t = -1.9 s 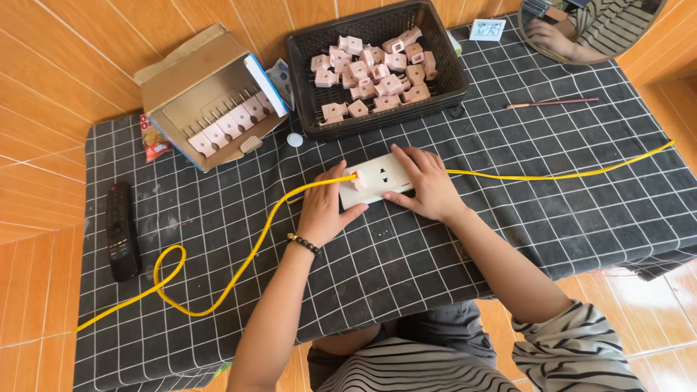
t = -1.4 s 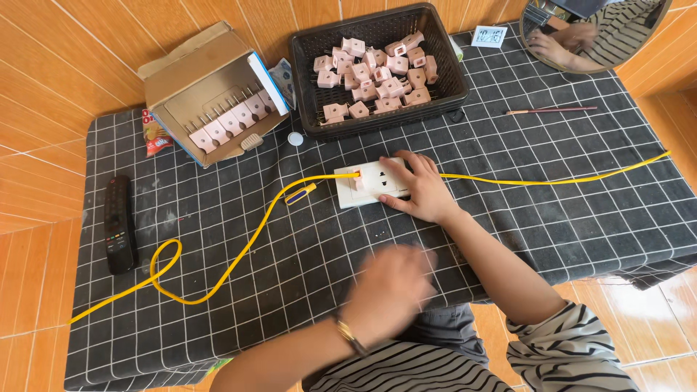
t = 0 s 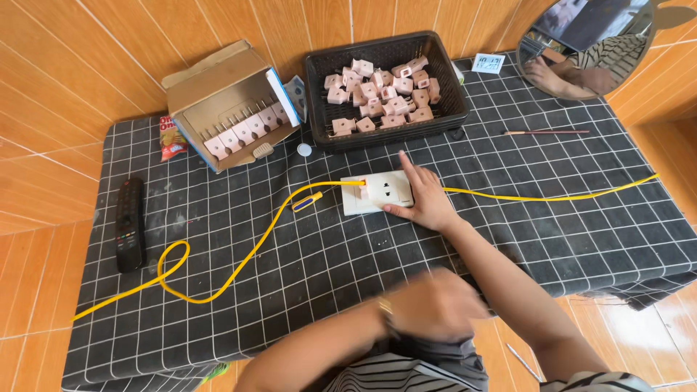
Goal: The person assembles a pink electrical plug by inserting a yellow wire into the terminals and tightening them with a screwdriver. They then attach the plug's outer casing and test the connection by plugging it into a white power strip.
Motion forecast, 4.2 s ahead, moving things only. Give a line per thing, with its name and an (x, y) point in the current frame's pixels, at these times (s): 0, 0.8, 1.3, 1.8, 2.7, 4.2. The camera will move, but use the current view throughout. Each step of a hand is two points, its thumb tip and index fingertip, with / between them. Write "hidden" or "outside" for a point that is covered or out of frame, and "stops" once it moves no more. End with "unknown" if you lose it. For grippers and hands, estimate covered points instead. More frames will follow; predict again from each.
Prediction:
left hand: (482, 335)/(486, 316) (364, 216)/(351, 173) (364, 214)/(349, 172) (364, 213)/(348, 169) (365, 213)/(349, 171) (365, 214)/(354, 177)

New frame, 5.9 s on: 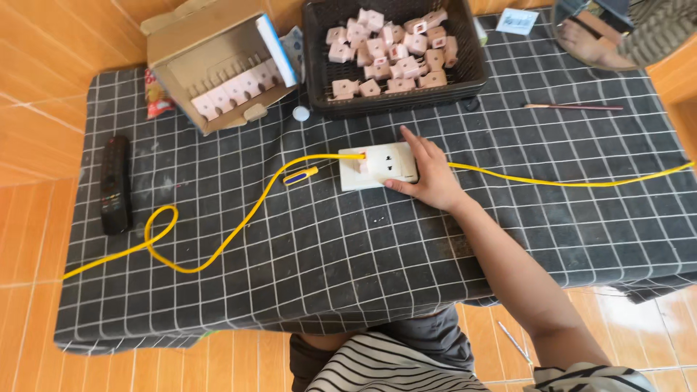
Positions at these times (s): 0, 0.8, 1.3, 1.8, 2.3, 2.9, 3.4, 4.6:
right hand: (386, 187)/(403, 127) (386, 184)/(391, 140) (386, 186)/(392, 139) (386, 187)/(400, 129) stops

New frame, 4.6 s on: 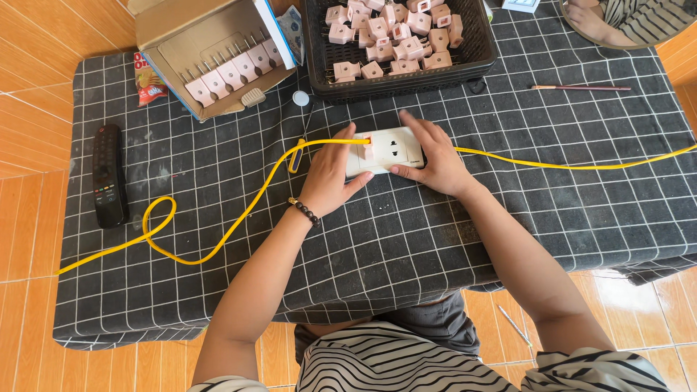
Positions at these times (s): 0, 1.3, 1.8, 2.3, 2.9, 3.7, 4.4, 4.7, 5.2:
pink plug with yellow cord: (367, 147) (367, 147) (367, 147) (367, 147) (367, 147) (370, 142) (396, 139) (392, 144) (392, 144)
left hand: (370, 173)/(355, 129) (371, 173)/(349, 122) (371, 173)/(351, 123) (371, 173)/(350, 125) (371, 175)/(358, 133) (379, 146)/(376, 125) (407, 143)/(403, 128) (389, 158)/(392, 120) (375, 175)/(362, 128)

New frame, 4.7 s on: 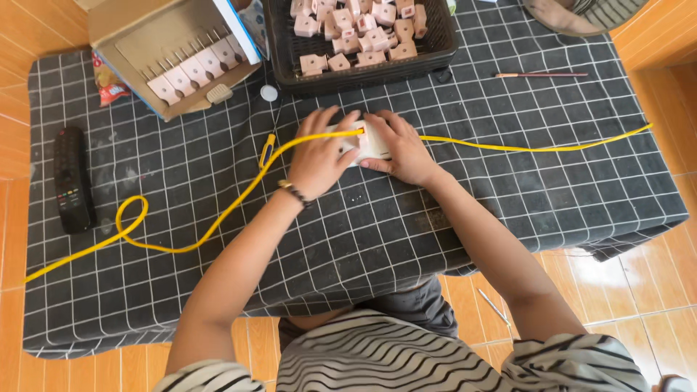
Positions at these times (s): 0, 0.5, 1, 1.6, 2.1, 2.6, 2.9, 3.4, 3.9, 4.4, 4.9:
left hand: (358, 149)/(358, 111) (345, 166)/(330, 120) (340, 167)/(331, 126) (340, 163)/(324, 116) (339, 164)/(325, 116) (339, 163)/(328, 121) (339, 165)/(330, 121) (340, 165)/(330, 123) stops
right hand: (358, 168)/(363, 113) (359, 166)/(364, 116) (360, 163)/(358, 115) (361, 163)/(362, 106) (360, 164)/(364, 104) (360, 163)/(363, 105) (360, 163)/(360, 110) (361, 164)/(365, 104) (361, 165)/(373, 96) (360, 163)/(359, 116) (360, 163)/(359, 115)

